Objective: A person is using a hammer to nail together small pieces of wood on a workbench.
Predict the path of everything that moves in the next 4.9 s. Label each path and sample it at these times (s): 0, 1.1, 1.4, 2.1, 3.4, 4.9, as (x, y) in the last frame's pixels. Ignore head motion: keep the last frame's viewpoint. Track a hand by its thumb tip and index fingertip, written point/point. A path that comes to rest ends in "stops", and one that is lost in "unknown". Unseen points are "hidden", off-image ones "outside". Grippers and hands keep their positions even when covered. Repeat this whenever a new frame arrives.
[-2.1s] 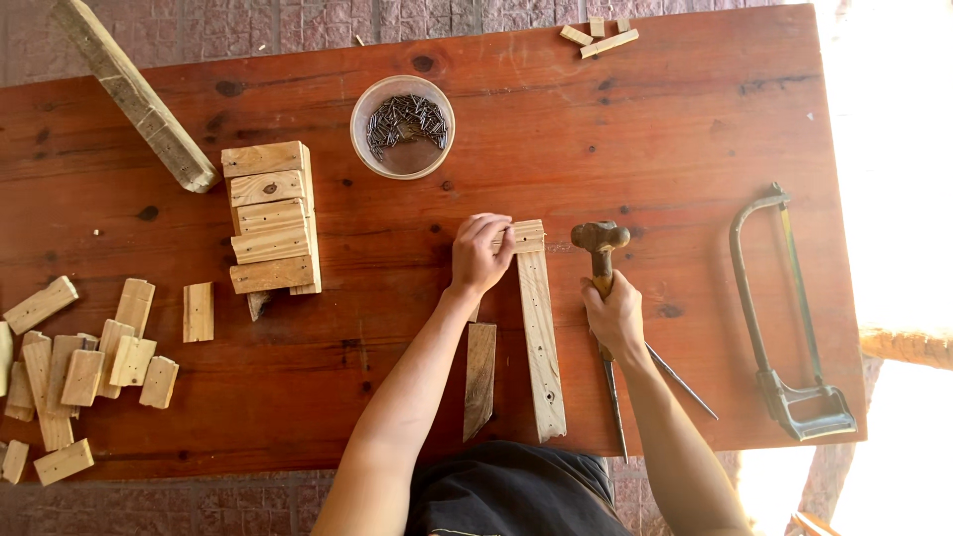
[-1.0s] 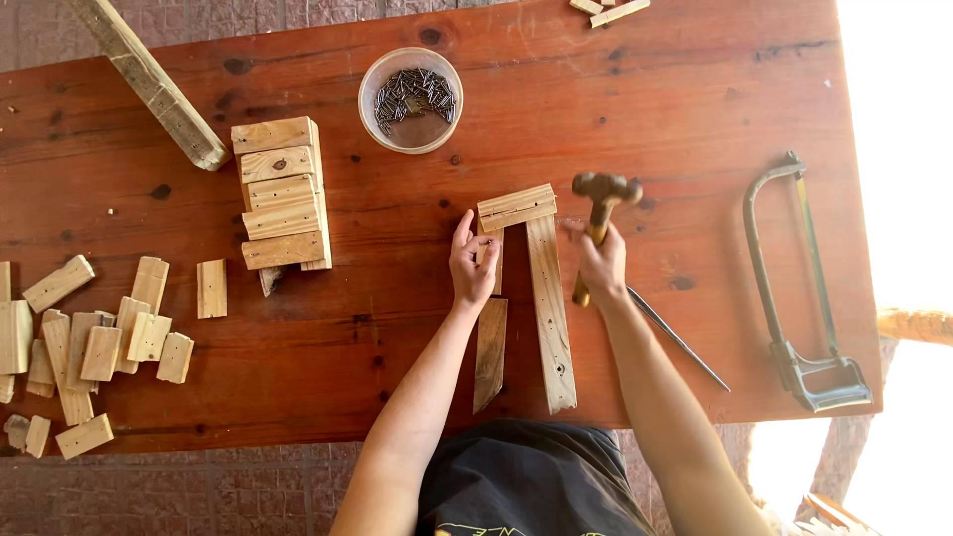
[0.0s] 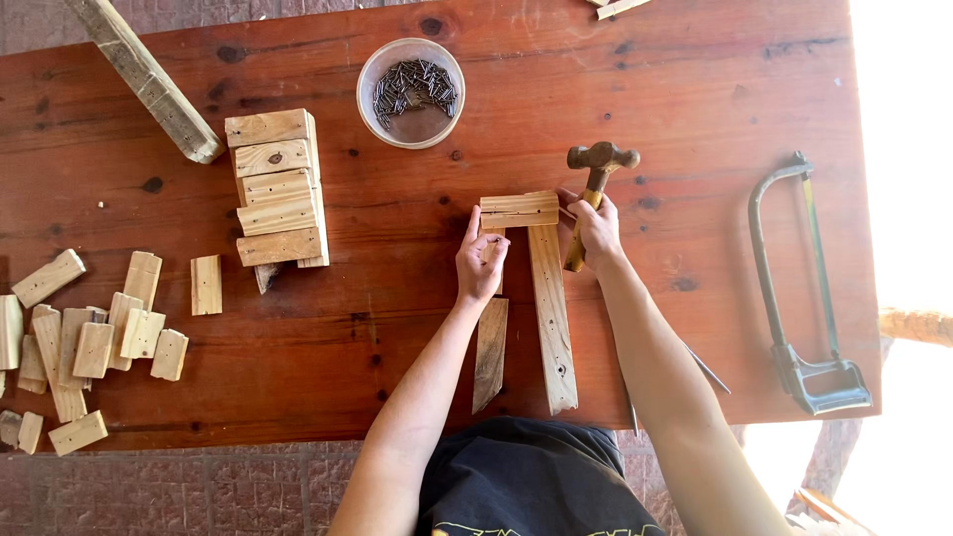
ball-peen hammer: (596, 186) (613, 243) (615, 245) (598, 214) (589, 213) (581, 212)
left hand: (505, 242)/(507, 242) (552, 199)/(550, 195) (554, 198)/(552, 196) (559, 196)/(557, 196) (558, 201)/(557, 197) (549, 200)/(549, 199)
right hand: (568, 205)/(575, 199) (593, 267)/(592, 268) (596, 272)/(591, 272) (590, 240)/(603, 229) (582, 236)/(595, 236) (576, 232)/(588, 226)

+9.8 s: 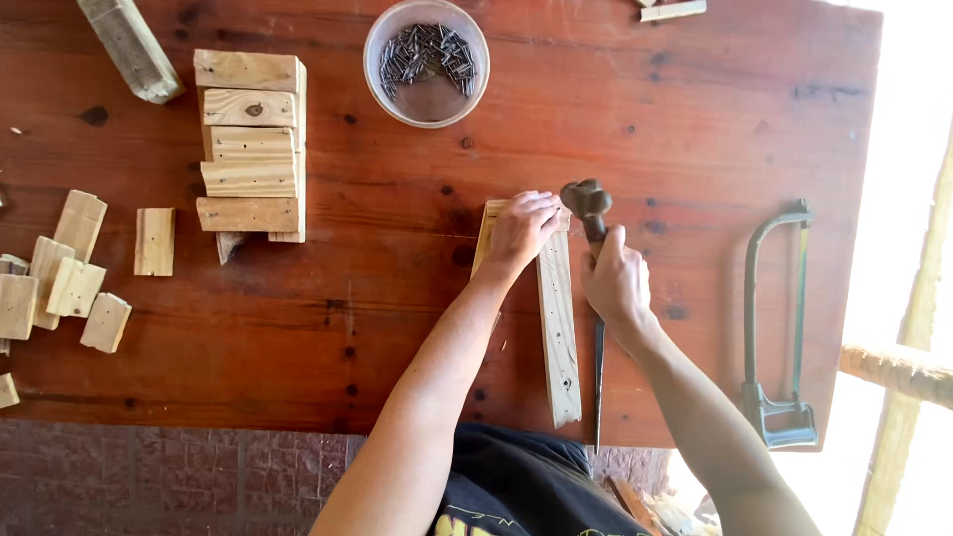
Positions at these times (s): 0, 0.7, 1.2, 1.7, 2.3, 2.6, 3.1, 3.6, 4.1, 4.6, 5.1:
ball-peen hammer: (594, 226) (584, 230) (579, 231) (616, 225) (632, 294) (626, 339) (599, 356) (591, 356) (601, 361) (610, 372) (593, 359)
long pale wooden plank: (558, 326) (558, 326) (558, 326) (558, 326) (558, 326) (558, 326) (551, 331) (538, 328) stops
left hand: (561, 210)/(559, 212) (559, 213)/(556, 218) (561, 212)/(556, 215) (560, 213)/(558, 213) (551, 240)/(547, 216) (487, 349)/(462, 302) (485, 345)/(468, 298) (496, 344)/(477, 300) (501, 341)/(478, 301) (495, 342)/(478, 313) (485, 308)/(481, 289)
right hand: (592, 258)/(608, 249) (587, 261)/(604, 251) (581, 260)/(597, 250) (610, 257)/(627, 247) (617, 323)/(626, 321) (601, 353)/(606, 350) (576, 376)/(579, 368) (568, 372)/(571, 366) (579, 379)/(581, 371) (598, 387)/(601, 382) (576, 381)/(584, 364)

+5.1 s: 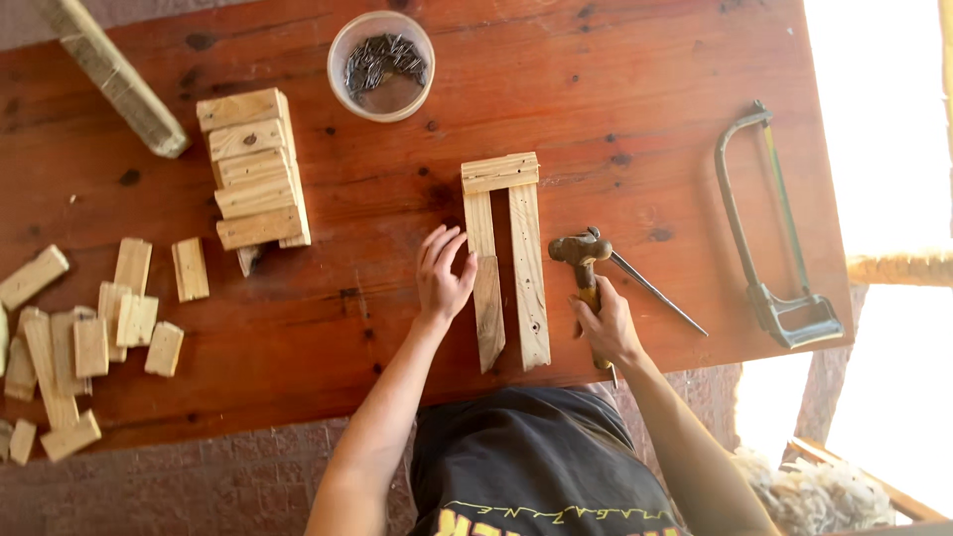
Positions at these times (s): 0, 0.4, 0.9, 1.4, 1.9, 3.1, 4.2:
ball-peen hammer: (585, 278) (561, 232) (541, 190) (541, 185) (549, 169) (544, 230) (568, 156)
short wooden crosspiece: (499, 173) (502, 169) (498, 172) (497, 169) (504, 167) (503, 164) (512, 154)
long pale wooden plank: (529, 271) (529, 271) (529, 271) (529, 271) (529, 271) (529, 271) (529, 241)
left hand: (475, 252)/(466, 235) (508, 187)/(505, 152) (504, 188)/(495, 157) (504, 185)/(496, 156) (505, 183)/(498, 155) (506, 182)/(498, 150) (526, 153)/(526, 152)
right hand: (574, 302)/(579, 287) (556, 262)/(568, 248) (535, 214)/(548, 208) (538, 205)/(548, 200) (538, 194)/(548, 188) (541, 253)/(552, 239) (539, 172)/(545, 169)

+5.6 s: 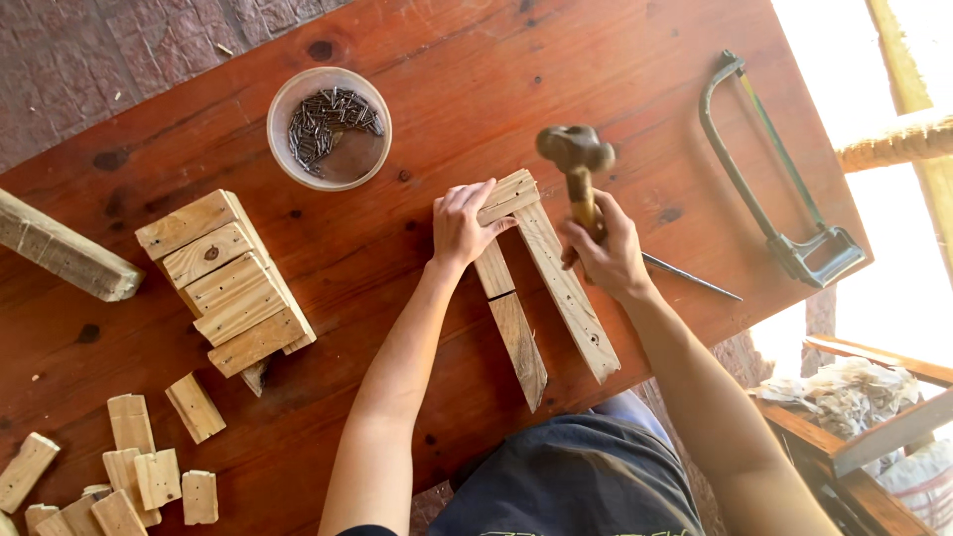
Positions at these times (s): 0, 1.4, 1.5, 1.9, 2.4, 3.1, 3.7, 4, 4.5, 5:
ball-peen hammer: (579, 185) (560, 199) (571, 188) (599, 180) (609, 251) (631, 257) (720, 249) (755, 241) (792, 231) (765, 234)
metal pincers: (667, 270) (667, 270) (667, 270) (667, 270) (667, 270) (667, 270) (667, 270) (664, 272) (663, 240) (702, 202)
left hand: (515, 223)/(493, 182) (516, 215)/(498, 183) (512, 216)/(496, 183) (516, 219)/(499, 186) (486, 295)/(456, 259) (535, 309)/(487, 273) (576, 314)/(558, 293) (731, 287)/(702, 253) (742, 259)/(749, 241) (759, 264)/(762, 256)
right hand: (565, 225)/(571, 196) (560, 234)/(579, 233) (565, 226)/(581, 228) (584, 227)/(603, 235) (596, 291)/(602, 295) (618, 295)/(618, 306) (727, 293)/(727, 301) (762, 280)/(766, 291) (804, 273)/(807, 283) (800, 281)/(798, 283)

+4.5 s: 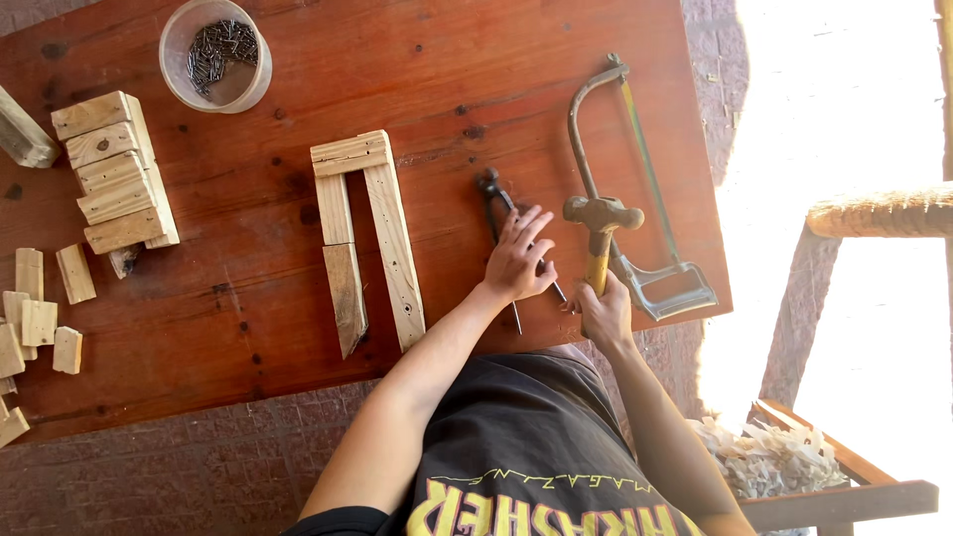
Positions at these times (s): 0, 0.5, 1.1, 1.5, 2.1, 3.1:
ball-peen hammer: (600, 244) (575, 241) (493, 204) (483, 209) (487, 225) (487, 225)
metal pincers: (509, 231) (550, 202) (569, 210) stops
long pale wooden plank: (393, 252) (393, 252) (393, 252) (393, 252) (387, 255) (376, 283)
left hand: (548, 261)/(552, 243) (534, 262)/(540, 256) (324, 303)/(298, 284) (336, 281)/(297, 240) (345, 279)/(314, 241) (217, 391)/(216, 384)
right hand: (575, 283)/(577, 294) (570, 289)/(571, 292) (479, 247)/(492, 220) (465, 257)/(479, 235) (376, 285)/(402, 263) (368, 270)/(376, 251)

